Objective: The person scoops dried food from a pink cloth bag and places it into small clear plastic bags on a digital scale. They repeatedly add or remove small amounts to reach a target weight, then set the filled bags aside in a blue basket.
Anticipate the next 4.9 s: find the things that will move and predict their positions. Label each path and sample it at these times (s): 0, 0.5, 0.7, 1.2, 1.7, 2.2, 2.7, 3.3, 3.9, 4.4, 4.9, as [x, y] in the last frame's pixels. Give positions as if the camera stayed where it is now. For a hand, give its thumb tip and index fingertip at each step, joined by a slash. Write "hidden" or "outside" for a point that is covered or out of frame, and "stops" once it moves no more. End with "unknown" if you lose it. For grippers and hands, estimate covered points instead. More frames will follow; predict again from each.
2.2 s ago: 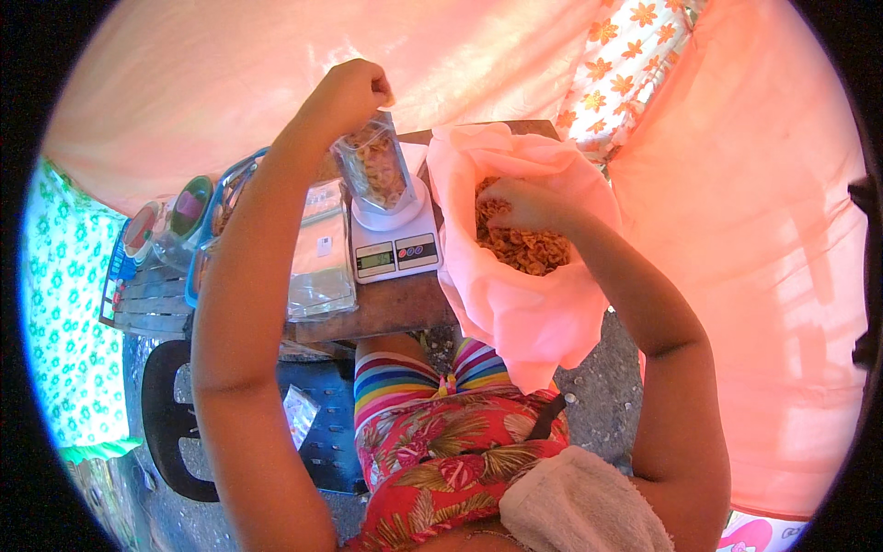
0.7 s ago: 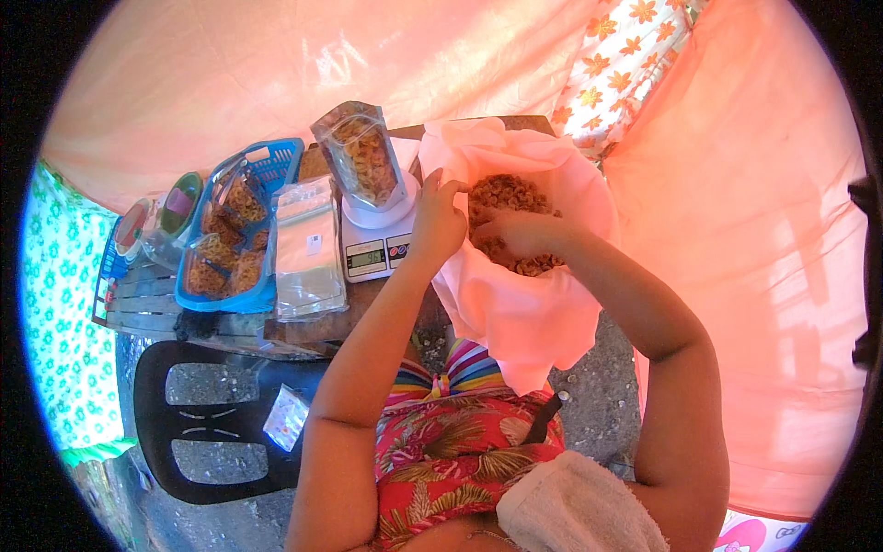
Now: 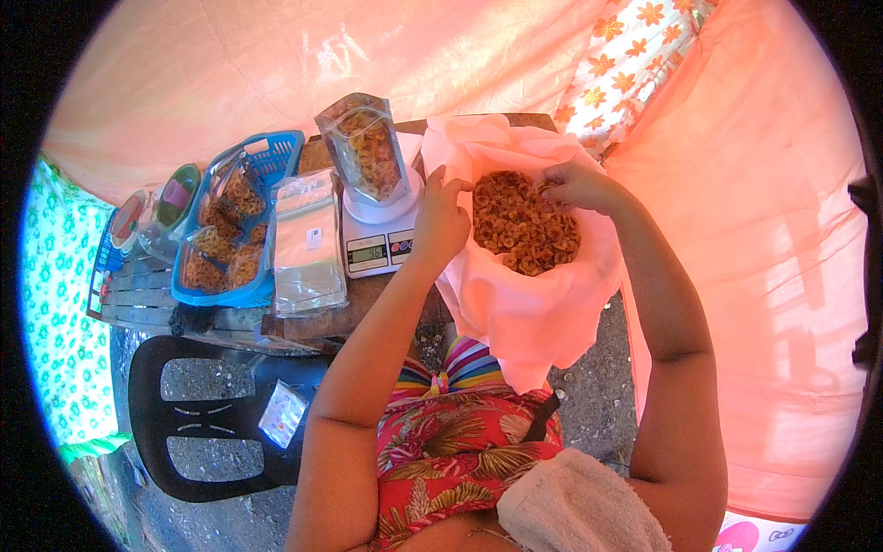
left hand: [455, 209]/[466, 188] [456, 209]/[468, 188] [460, 204]/[467, 183] [498, 200]/[496, 185] [497, 195]/[496, 187] [514, 188]/[511, 182] [489, 169]/[487, 165] [461, 198]/[460, 185] [446, 197]/[450, 182] [444, 189]/[450, 172] [474, 161]/[480, 150]
right hand: [543, 198]/[534, 196] [516, 207]/[511, 204] [503, 198]/[495, 199] [514, 177]/[497, 172] [526, 187]/[511, 182] [525, 186]/[509, 182] [508, 197]/[497, 190] [529, 222]/[513, 212] [545, 220]/[530, 202] [528, 204]/[518, 181] [514, 212]/[510, 202]

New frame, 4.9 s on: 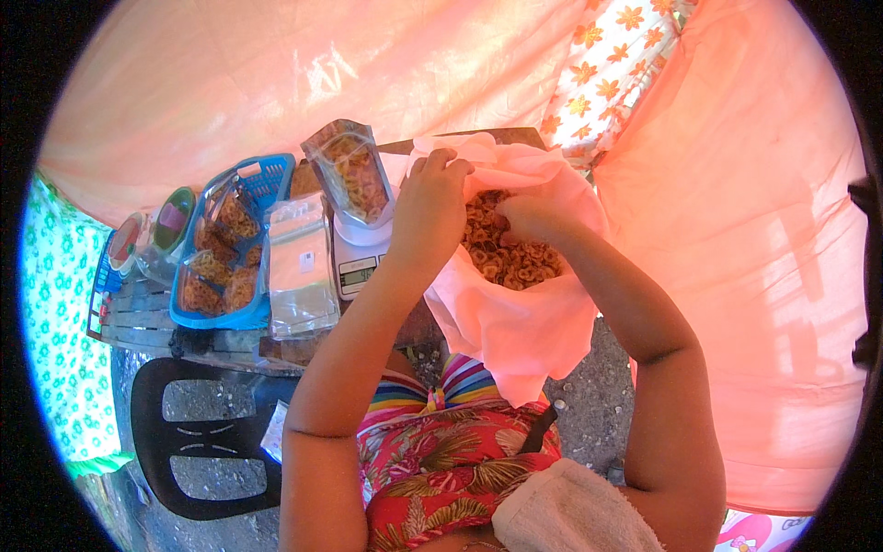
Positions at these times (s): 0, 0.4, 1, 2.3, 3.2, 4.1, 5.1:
pinch of golden dried food rings: hidden hidden [489, 185] [482, 202] [460, 213] [463, 210] [424, 139]
left hand: [458, 181]/[463, 170] [476, 198]/[477, 186] [485, 189]/[481, 177] [490, 203]/[492, 202] [459, 194]/[460, 189] [460, 194]/[461, 189] [422, 146]/[423, 128]
right hand: [502, 228]/[498, 218] [527, 218]/[519, 212] [509, 186]/[501, 179] [517, 199]/[508, 199] [524, 210]/[505, 195] [515, 227]/[503, 224] [474, 198]/[465, 190]

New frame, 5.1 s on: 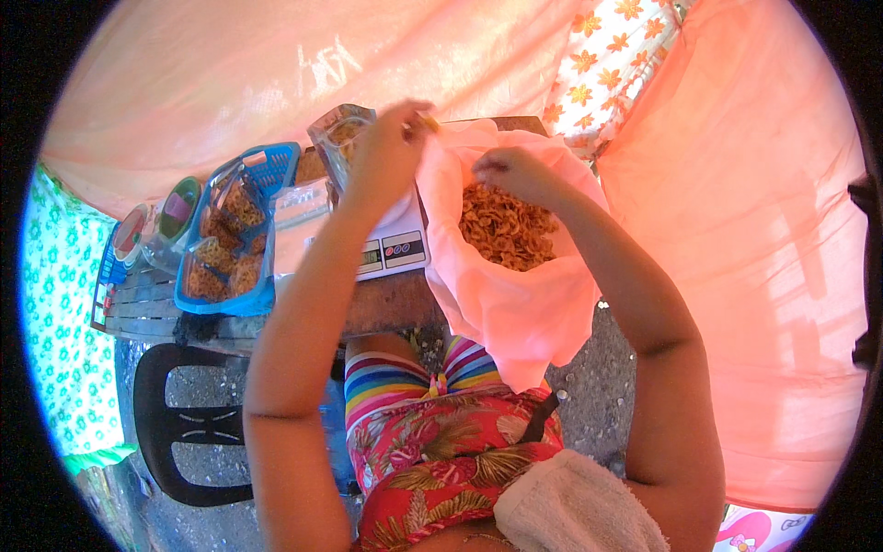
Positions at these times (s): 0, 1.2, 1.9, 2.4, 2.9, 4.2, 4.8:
left hand: [424, 129]/[425, 113] [472, 187]/[472, 182] [508, 290]/[516, 275] [504, 284]/[506, 274] [502, 193]/[503, 185] [490, 174]/[495, 172] [493, 181]/[498, 179]
right hand: [476, 182]/[467, 174] [519, 214]/[514, 190] [517, 201]/[518, 184] [565, 268]/[562, 258] [580, 205]/[583, 200] [521, 165]/[505, 159] [528, 183]/[524, 181]

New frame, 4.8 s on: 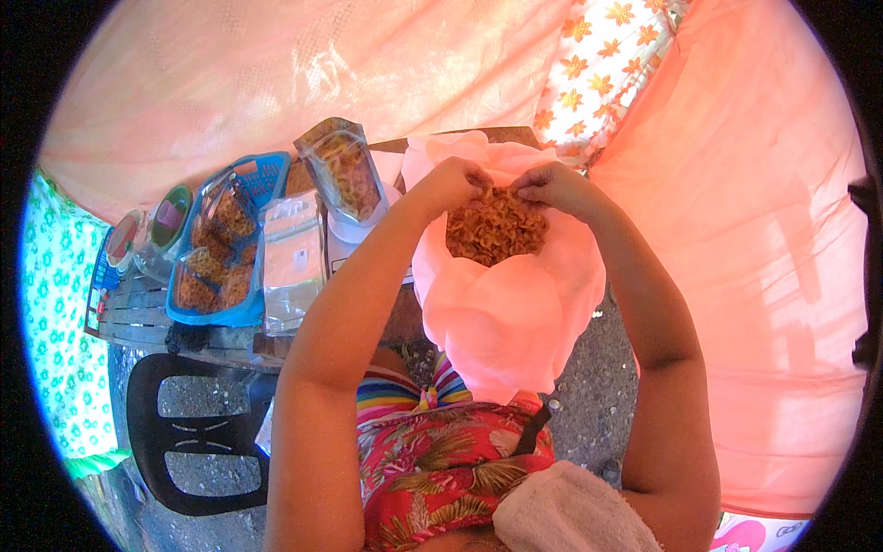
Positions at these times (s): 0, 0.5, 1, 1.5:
pinch of golden dried food pieces: [501, 192] [481, 165] [334, 113] hidden
left hand: [483, 194]/[488, 192] [474, 162]/[477, 158] [319, 106]/[323, 101] [480, 206]/[486, 200]
right hand: [518, 195]/[514, 194] [494, 165]/[488, 161] [343, 109]/[346, 103] [517, 217]/[506, 195]

